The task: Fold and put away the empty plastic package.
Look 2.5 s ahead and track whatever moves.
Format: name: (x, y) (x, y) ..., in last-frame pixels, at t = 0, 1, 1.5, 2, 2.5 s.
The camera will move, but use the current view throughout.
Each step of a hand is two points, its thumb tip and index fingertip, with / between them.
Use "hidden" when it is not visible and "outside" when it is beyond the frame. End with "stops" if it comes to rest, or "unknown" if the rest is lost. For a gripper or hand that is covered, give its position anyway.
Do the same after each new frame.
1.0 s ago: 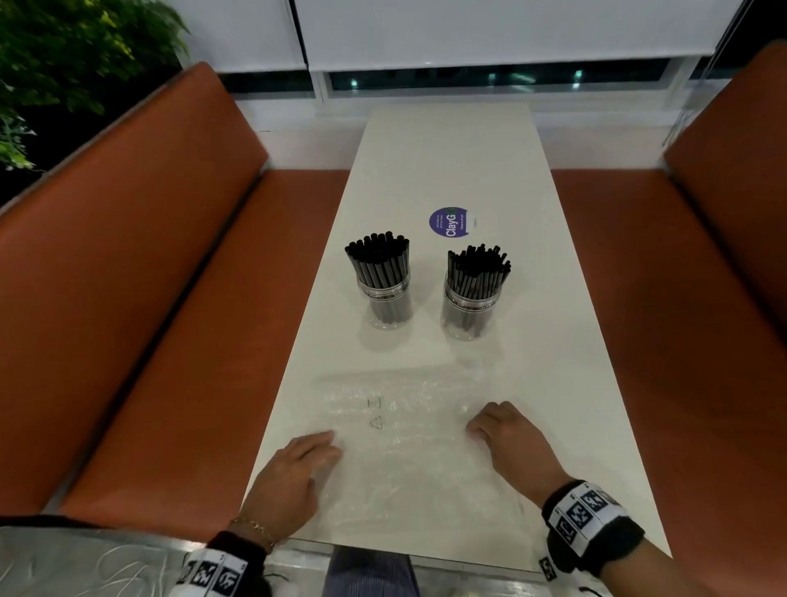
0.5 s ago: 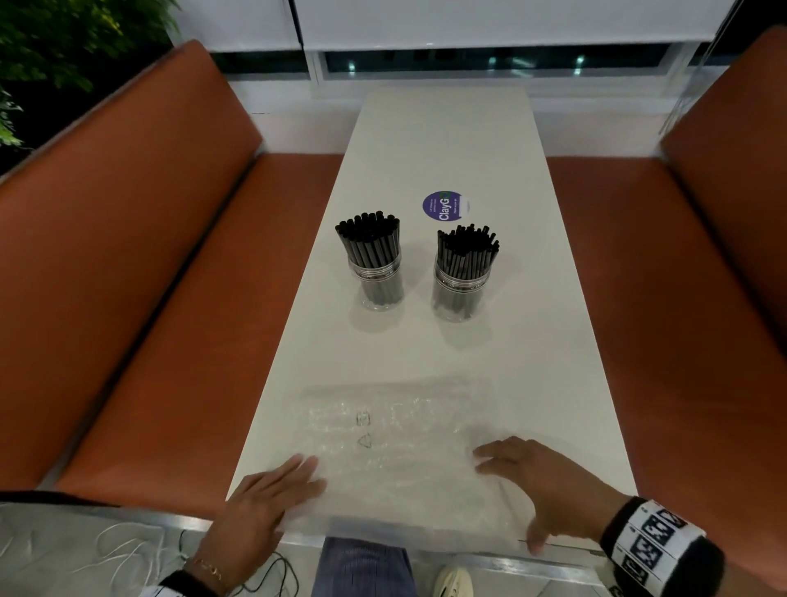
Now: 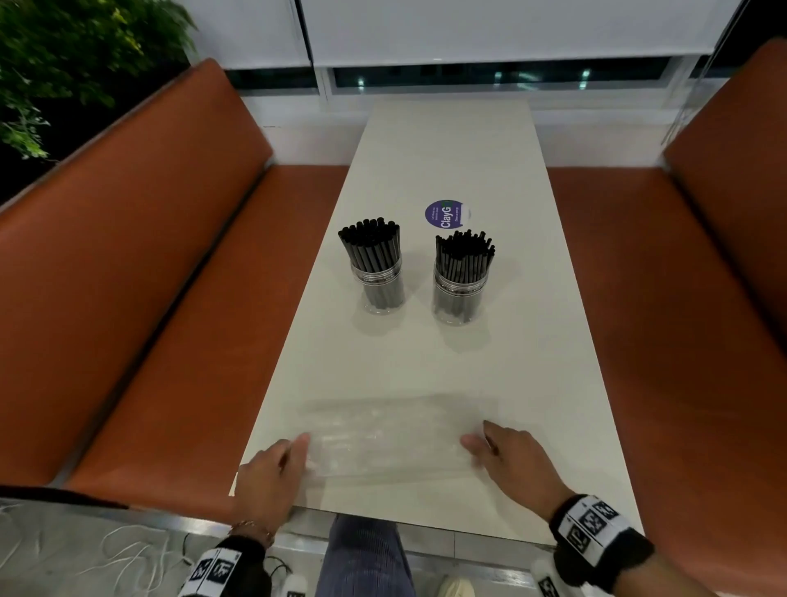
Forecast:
clear plastic package: (391, 439) (432, 425) (436, 456) (458, 487) (447, 499)
left hand: (304, 436)/(295, 475) (422, 438)/(410, 433) (417, 455)/(419, 420) (440, 450)/(449, 450) (438, 487)/(444, 459)
right hand: (464, 436)/(494, 459) (462, 392)/(481, 357) (462, 449)/(447, 433) (507, 435)/(475, 436) (465, 492)/(464, 450)

